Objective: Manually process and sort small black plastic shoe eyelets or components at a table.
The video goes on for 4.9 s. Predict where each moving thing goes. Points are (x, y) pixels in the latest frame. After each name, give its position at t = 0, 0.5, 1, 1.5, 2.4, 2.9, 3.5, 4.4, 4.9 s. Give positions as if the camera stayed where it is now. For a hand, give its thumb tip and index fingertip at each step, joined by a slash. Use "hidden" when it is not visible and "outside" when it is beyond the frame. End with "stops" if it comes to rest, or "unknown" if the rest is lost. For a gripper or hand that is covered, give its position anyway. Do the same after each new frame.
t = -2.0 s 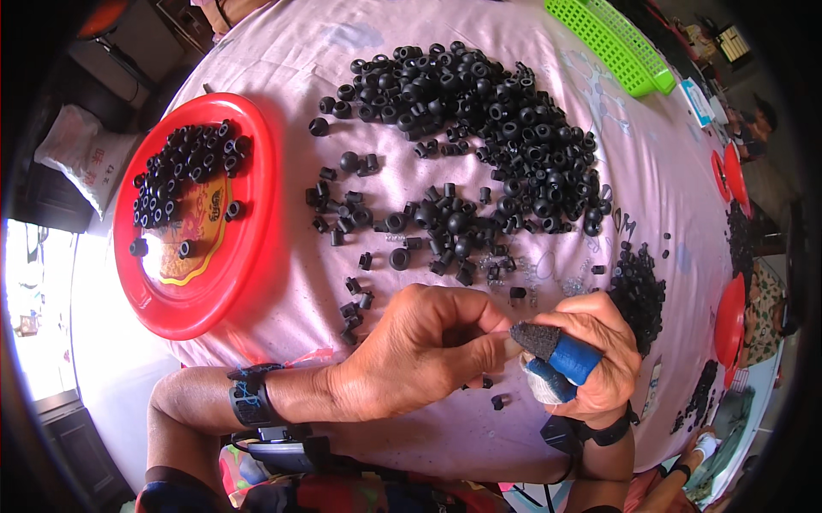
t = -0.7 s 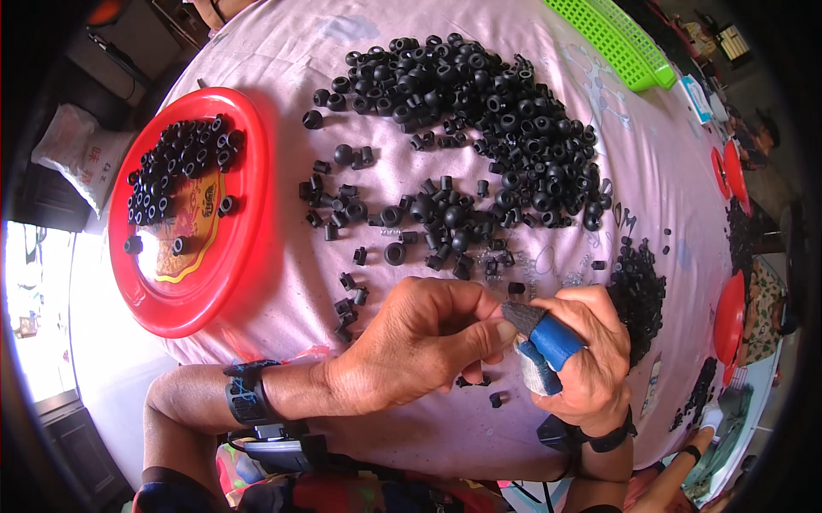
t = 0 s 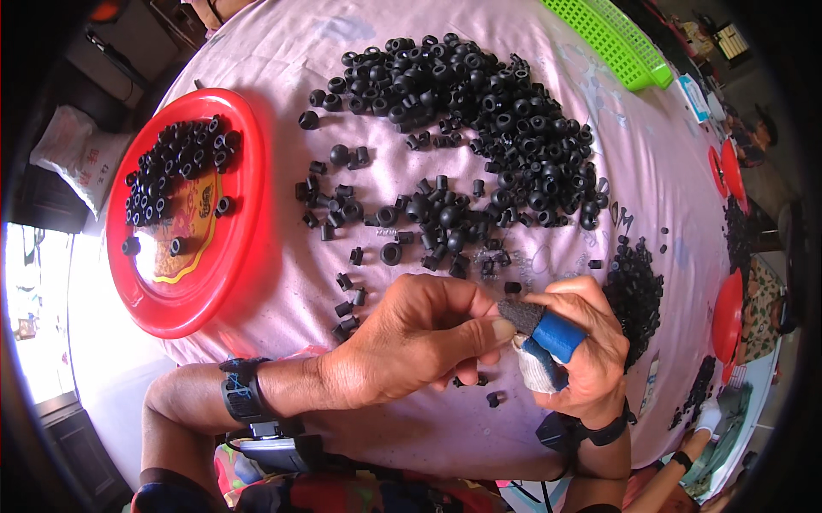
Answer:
left hand: (509, 326)/(495, 348) (507, 336)/(494, 356) (508, 335)/(500, 348) (512, 326)/(500, 351) (507, 322)/(496, 331) (504, 321)/(495, 331) (505, 317)/(494, 321) (514, 323)/(501, 332) (508, 330)/(494, 325)

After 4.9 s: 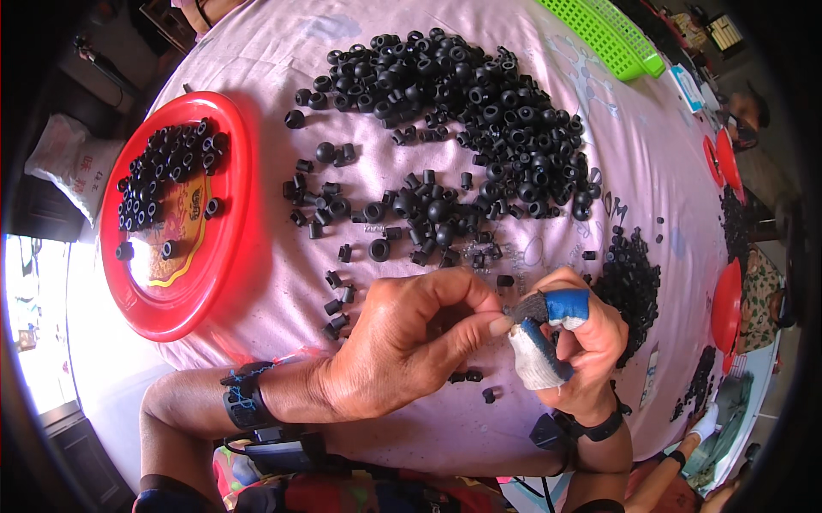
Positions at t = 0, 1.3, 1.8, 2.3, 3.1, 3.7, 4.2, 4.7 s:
left hand: (498, 325)/(483, 321) (403, 285)/(409, 257) (383, 257)/(391, 226) (458, 314)/(478, 294) (504, 318)/(508, 318) (494, 297)/(497, 299) (493, 300)/(495, 312) (502, 335)/(504, 333)
right hand: (512, 347)/(524, 315) (515, 296)/(533, 294) (524, 309)/(521, 294) (530, 303)/(532, 282) (510, 350)/(516, 295) (512, 328)/(524, 308) (519, 330)/(517, 305) (505, 341)/(509, 301)

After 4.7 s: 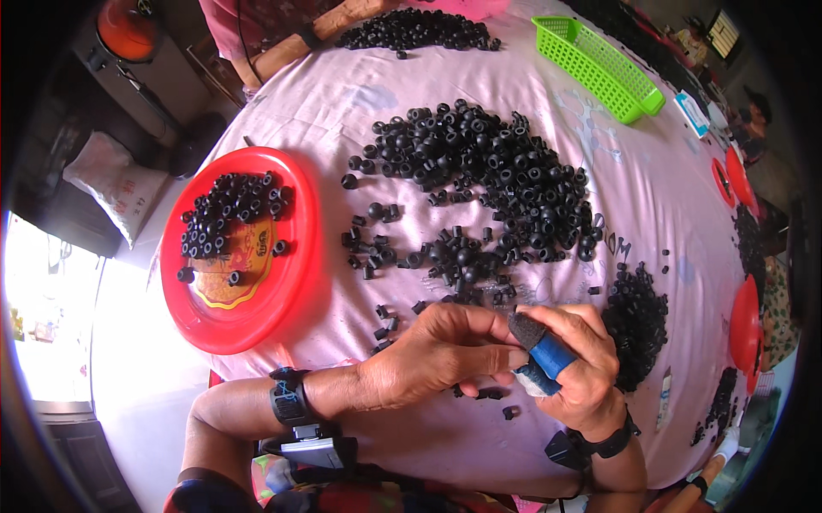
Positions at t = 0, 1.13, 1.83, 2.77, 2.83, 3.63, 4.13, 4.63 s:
small black plastic eyelet: hidden hidden (501, 339) (455, 274) (457, 272) (462, 282) (518, 339) (530, 336)
left hand: (518, 354)/(520, 354) (455, 303)/(468, 274) (492, 333)/(507, 325) (445, 270)/(461, 264) (442, 267)/(458, 261) (448, 276)/(474, 268) (503, 332)/(519, 335) (519, 329)/(525, 330)
right hand: (522, 362)/(522, 326) (520, 361)/(522, 338) (530, 359)/(534, 338) (535, 333)/(536, 318) (531, 340)/(526, 324) (525, 349)/(524, 333) (532, 353)/(532, 326) (536, 344)/(546, 319)

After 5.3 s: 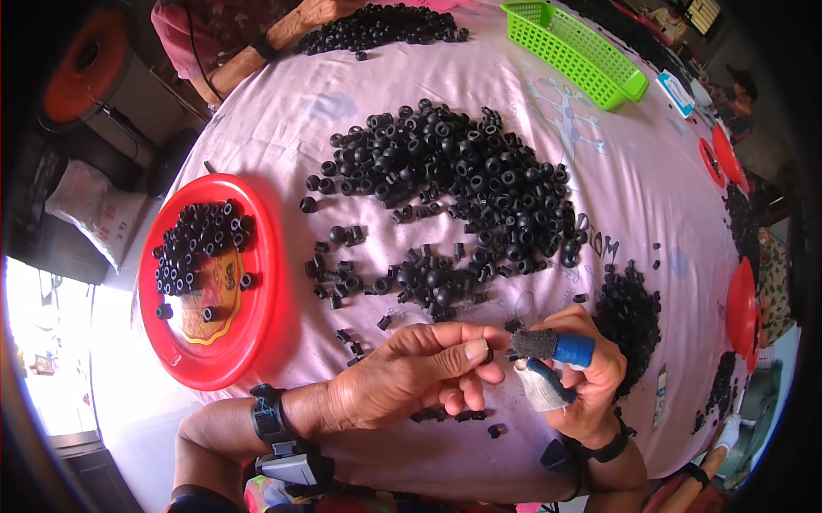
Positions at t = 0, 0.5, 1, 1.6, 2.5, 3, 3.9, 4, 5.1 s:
left hand: (475, 348)/(499, 345) (480, 355)/(502, 344) (483, 361)/(498, 344) (481, 357)/(494, 343) (485, 363)/(497, 346) (482, 367)/(492, 353) (489, 354)/(496, 343) (488, 358)/(495, 345) (495, 355)/(504, 362)
right hand: (521, 375)/(527, 346) (515, 370)/(519, 346) (513, 371)/(520, 348) (518, 368)/(517, 349) (519, 372)/(516, 353) (519, 368)/(526, 349) (509, 363)/(517, 342) (508, 366)/(516, 341) (499, 381)/(502, 339)

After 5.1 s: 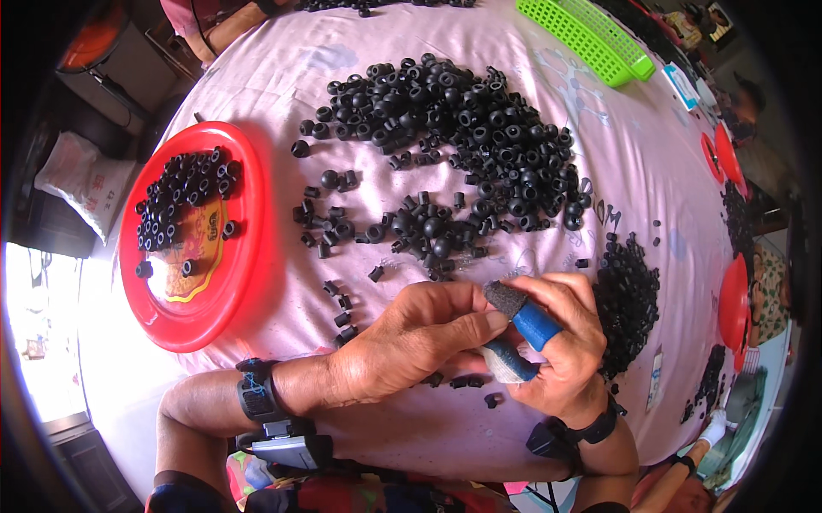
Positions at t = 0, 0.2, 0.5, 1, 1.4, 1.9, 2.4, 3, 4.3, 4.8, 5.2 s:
small black plastic eyelet: (500, 321) (502, 323) (508, 329) (504, 328) (515, 332) (511, 331) (512, 336) (519, 333) hidden (524, 340) hidden
left hand: (498, 315)/(505, 325) (494, 304)/(512, 318) (498, 333)/(515, 341) (497, 346)/(501, 348) (509, 333)/(512, 348) (507, 336)/(526, 349) (503, 342)/(518, 361) (508, 372)/(525, 272) (496, 402)/(529, 298) (512, 342)/(513, 334) (510, 324)/(507, 326)
right hand: (499, 345)/(506, 298) (502, 341)/(515, 291) (506, 349)/(514, 302) (509, 356)/(527, 325) (504, 351)/(514, 301) (507, 358)/(528, 329) (506, 362)/(526, 329) (508, 345)/(533, 311) (541, 352)/(518, 340) (528, 336)/(528, 304) (520, 330)/(529, 304)

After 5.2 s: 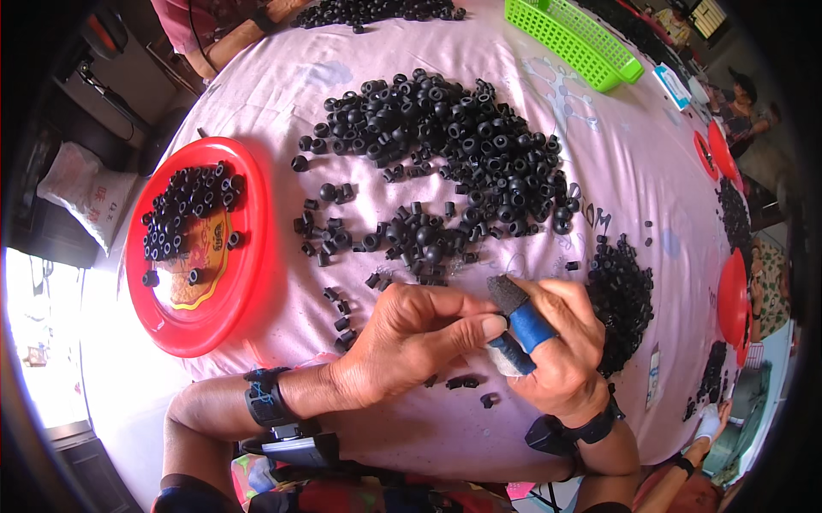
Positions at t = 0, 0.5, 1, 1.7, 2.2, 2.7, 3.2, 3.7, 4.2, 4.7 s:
left hand: (498, 325)/(497, 328) (483, 299)/(495, 322) (342, 249)/(381, 248) (376, 277)/(391, 258) (392, 301)/(404, 286) (389, 301)/(394, 288) (419, 287)/(412, 277) (499, 318)/(497, 331) (488, 323)/(493, 336) (477, 317)/(477, 324)
right hand: (510, 331)/(517, 306) (500, 335)/(514, 308) (507, 347)/(510, 328) (504, 319)/(496, 300) (507, 325)/(498, 302) (505, 330)/(499, 310) (497, 332)/(506, 320) (492, 358)/(499, 301) (499, 350)/(500, 317) (507, 352)/(502, 322)

